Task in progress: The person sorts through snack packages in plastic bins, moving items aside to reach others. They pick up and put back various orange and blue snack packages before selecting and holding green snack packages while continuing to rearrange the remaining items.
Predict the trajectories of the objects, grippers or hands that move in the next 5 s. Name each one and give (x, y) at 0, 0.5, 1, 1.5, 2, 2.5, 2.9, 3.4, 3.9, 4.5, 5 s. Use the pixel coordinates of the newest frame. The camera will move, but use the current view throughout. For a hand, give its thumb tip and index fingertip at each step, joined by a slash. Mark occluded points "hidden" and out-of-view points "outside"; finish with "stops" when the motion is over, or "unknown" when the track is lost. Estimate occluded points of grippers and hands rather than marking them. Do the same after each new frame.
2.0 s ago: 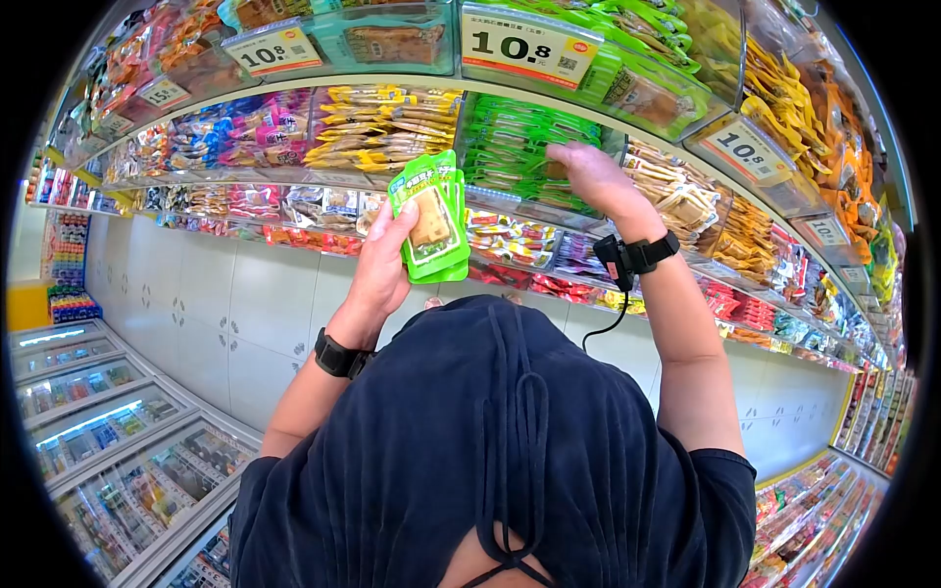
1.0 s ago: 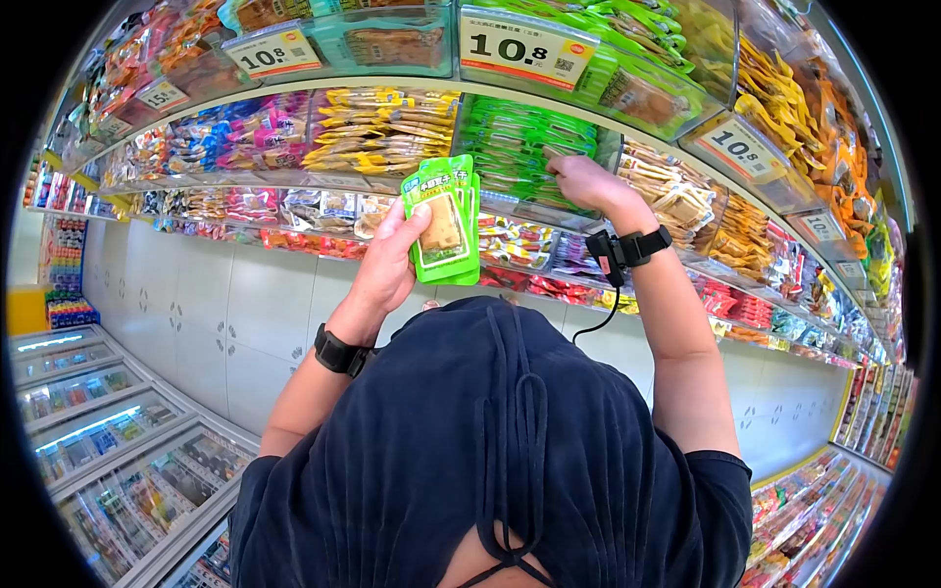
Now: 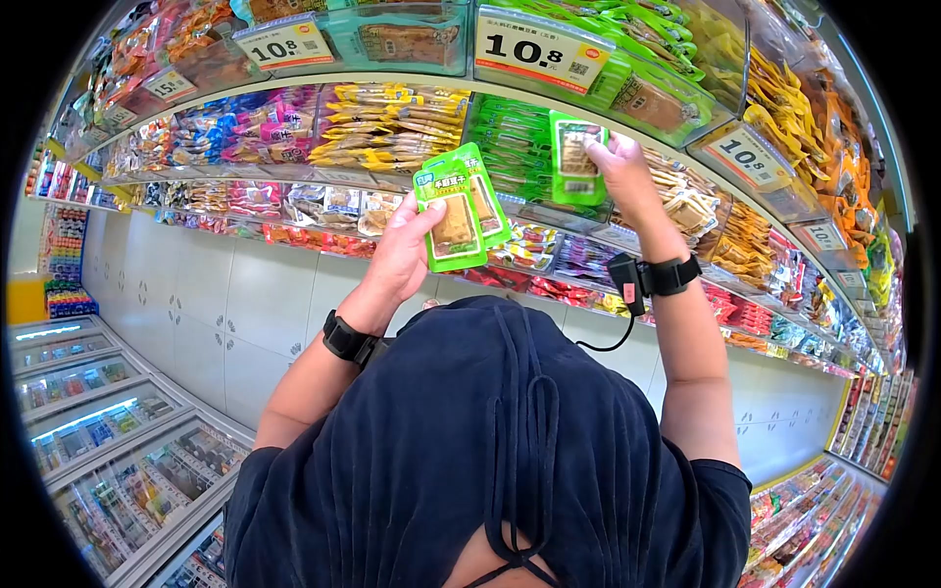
green snack packet: (450, 219) (447, 225) (450, 227) (452, 230) (449, 232) (451, 237) (449, 235) (465, 218) (477, 213) (492, 218) (482, 230)
green snack packet: (482, 197) (477, 205) (483, 207) (484, 209) (479, 212) (482, 217) (481, 217) (502, 203) (581, 148) (574, 152) hidden
green snack packet: (578, 157) (558, 153) hidden hidden hidden hidden hidden hidden hidden hidden hidden
left hand: (440, 201)/(451, 182) (438, 206)/(449, 188) (443, 208)/(452, 188) (444, 210)/(454, 191) (441, 212)/(450, 193) (444, 218)/(454, 199) (442, 216)/(454, 199) (459, 199)/(469, 179) (475, 196)/(485, 179) (489, 220)/(496, 203) (483, 228)/(491, 208)
right hand: (583, 142)/(573, 135) (565, 158)/(547, 143) (568, 159)/(554, 150) (569, 169)/(559, 161) (572, 174)/(565, 174) (567, 167)/(560, 165) (562, 175)/(561, 175) (529, 181)/(519, 189) (590, 154)/(591, 140) (590, 155)/(584, 151) (571, 162)/(564, 161)

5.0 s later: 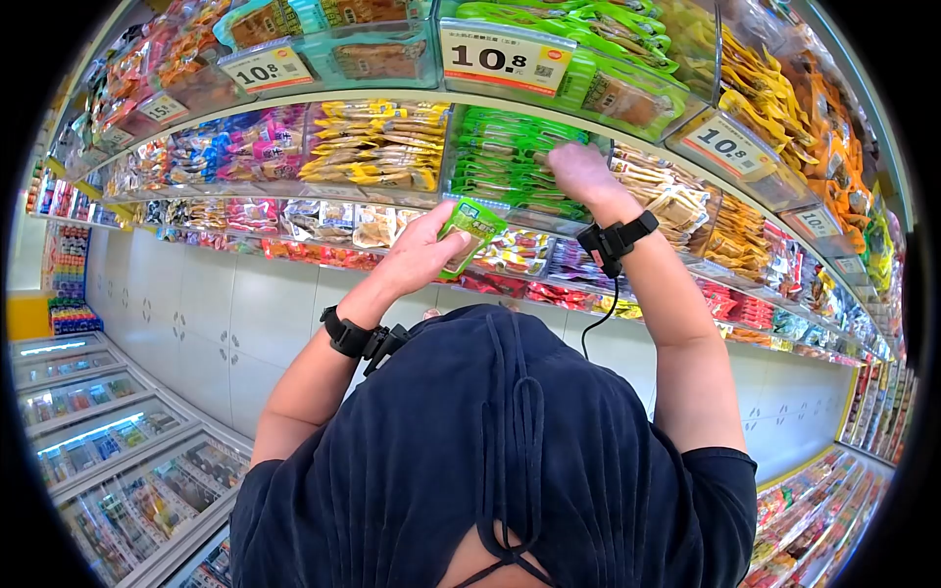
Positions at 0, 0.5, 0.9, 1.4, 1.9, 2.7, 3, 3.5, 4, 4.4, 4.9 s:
green snack packet: (466, 237) (457, 233) (490, 192) (561, 148) hidden hidden hidden hidden hidden hidden hidden
left hand: (466, 235)/(474, 215) (459, 224)/(467, 205) (483, 174)/(491, 157) (523, 191)/(512, 159) (525, 198)/(503, 174) (525, 196)/(508, 171) (524, 195)/(519, 164) (521, 195)/(516, 169) (525, 186)/(508, 143) stops
right hand: (555, 165)/(549, 165) (560, 179)/(548, 177) (514, 177)/(509, 178) (567, 152)/(566, 135) (562, 156)/(558, 146) (556, 168)/(547, 164) (553, 167)/(544, 164) (533, 147)/(531, 144) (554, 162)/(545, 157) (556, 142)/(546, 136) (556, 156)/(546, 149)

